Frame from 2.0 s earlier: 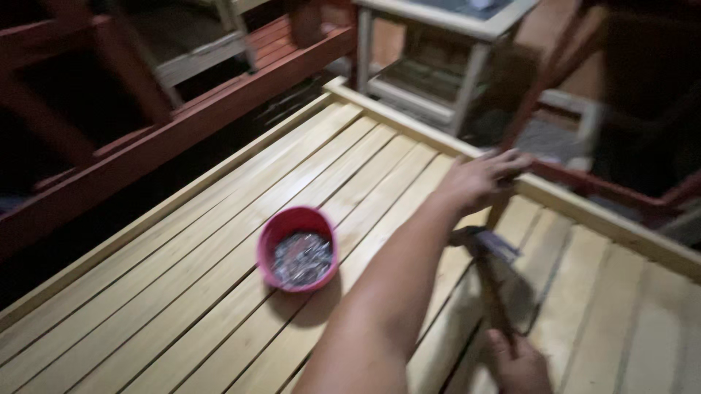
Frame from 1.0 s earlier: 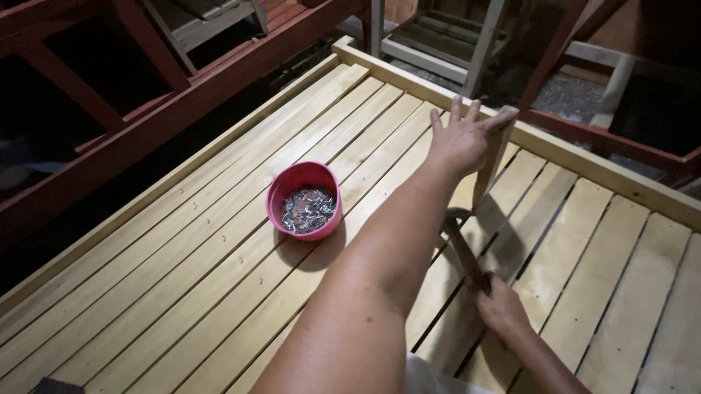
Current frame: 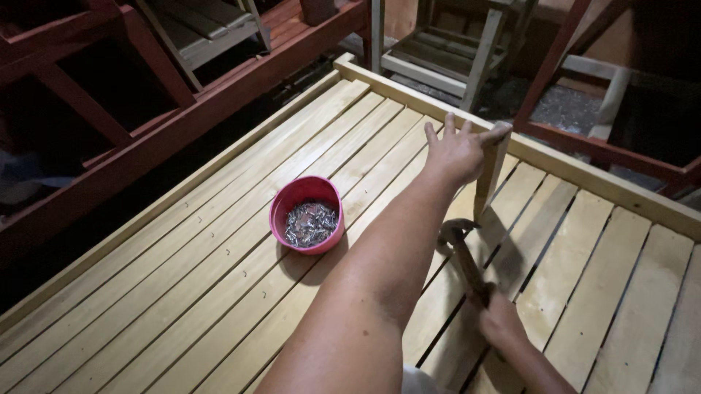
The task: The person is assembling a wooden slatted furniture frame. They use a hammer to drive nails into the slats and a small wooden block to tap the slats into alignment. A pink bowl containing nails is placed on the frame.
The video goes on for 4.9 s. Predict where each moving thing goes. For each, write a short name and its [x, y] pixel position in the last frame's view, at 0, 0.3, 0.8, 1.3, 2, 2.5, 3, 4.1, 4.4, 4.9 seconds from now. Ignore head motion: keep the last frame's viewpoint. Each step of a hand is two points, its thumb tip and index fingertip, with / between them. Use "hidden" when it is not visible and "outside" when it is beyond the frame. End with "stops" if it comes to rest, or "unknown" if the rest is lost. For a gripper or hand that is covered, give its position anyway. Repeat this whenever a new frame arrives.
claw hammer: [468, 266] [492, 237] [482, 246] [481, 247] [465, 258] [463, 271] [461, 266] [470, 266] [471, 267] [460, 257]
small wooden block: [491, 173] [495, 166] [496, 166] [494, 166] [491, 172] [491, 172] [487, 182] [467, 162] [471, 152] [469, 164]
left hand: [472, 150]/[510, 127] [484, 150]/[511, 124] [487, 145]/[512, 124] [482, 149]/[510, 124] [490, 162]/[504, 128] [508, 153]/[509, 129] [504, 169]/[493, 148] [468, 151]/[463, 134] [473, 153]/[461, 134] [474, 157]/[466, 143]
right hand: [481, 302]/[483, 296] [481, 279]/[488, 279] [479, 283]/[483, 278] [476, 281]/[486, 277] [473, 278]/[481, 274] [467, 289]/[477, 287] [463, 287]/[474, 287] [474, 295]/[488, 286] [475, 296]/[486, 291] [469, 288]/[477, 288]

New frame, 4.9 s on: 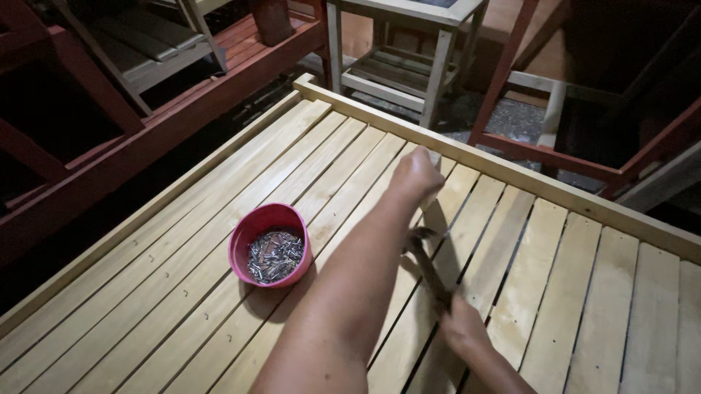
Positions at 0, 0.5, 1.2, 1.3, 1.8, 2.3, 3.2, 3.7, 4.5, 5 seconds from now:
claw hammer: [430, 274] [416, 264] [415, 275] [416, 275] [414, 273] [409, 271] [409, 269] [409, 268] [407, 132] [395, 121]
small wooden block: [432, 182] [430, 183] [432, 182] [433, 181] [431, 182] [426, 184] [361, 169] [356, 179] [363, 161] [361, 164]
left hand: [435, 175]/[426, 162] [433, 174]/[425, 160] [435, 169]/[430, 159] [436, 169]/[431, 158] [436, 174]/[430, 157] [429, 181]/[422, 171] [353, 161]/[352, 151] [359, 170]/[342, 155] [366, 154]/[353, 148] [371, 162]/[354, 157]
right hand: [442, 306]/[449, 304] [418, 275]/[423, 282] [414, 282]/[424, 284] [413, 284]/[426, 282] [418, 294]/[425, 279] [415, 292]/[423, 287] [411, 294]/[427, 295] [413, 294]/[427, 296] [405, 175]/[420, 174] [398, 169]/[412, 169]

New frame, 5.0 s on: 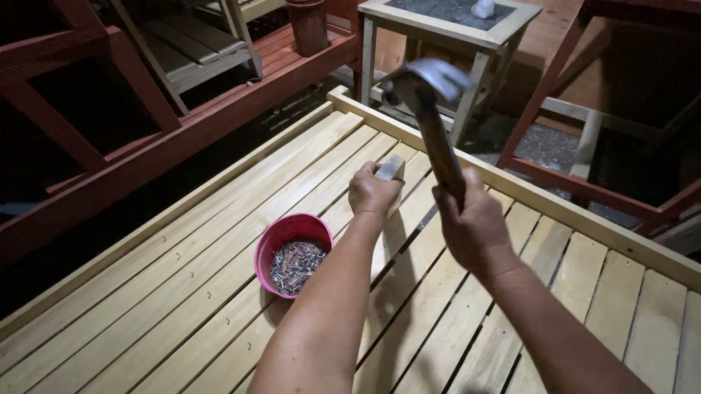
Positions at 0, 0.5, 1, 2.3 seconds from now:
claw hammer: [437, 142] [445, 146] [464, 126] [443, 278]
small wooden block: [392, 182] [390, 187] [391, 187] [352, 212]
left hand: [403, 180]/[385, 173] [401, 188]/[383, 178] [400, 191]/[385, 180] [314, 182]/[303, 187]
right hand: [437, 192]/[450, 193] [441, 198]/[451, 196] [453, 182]/[463, 181] [441, 296]/[450, 303]

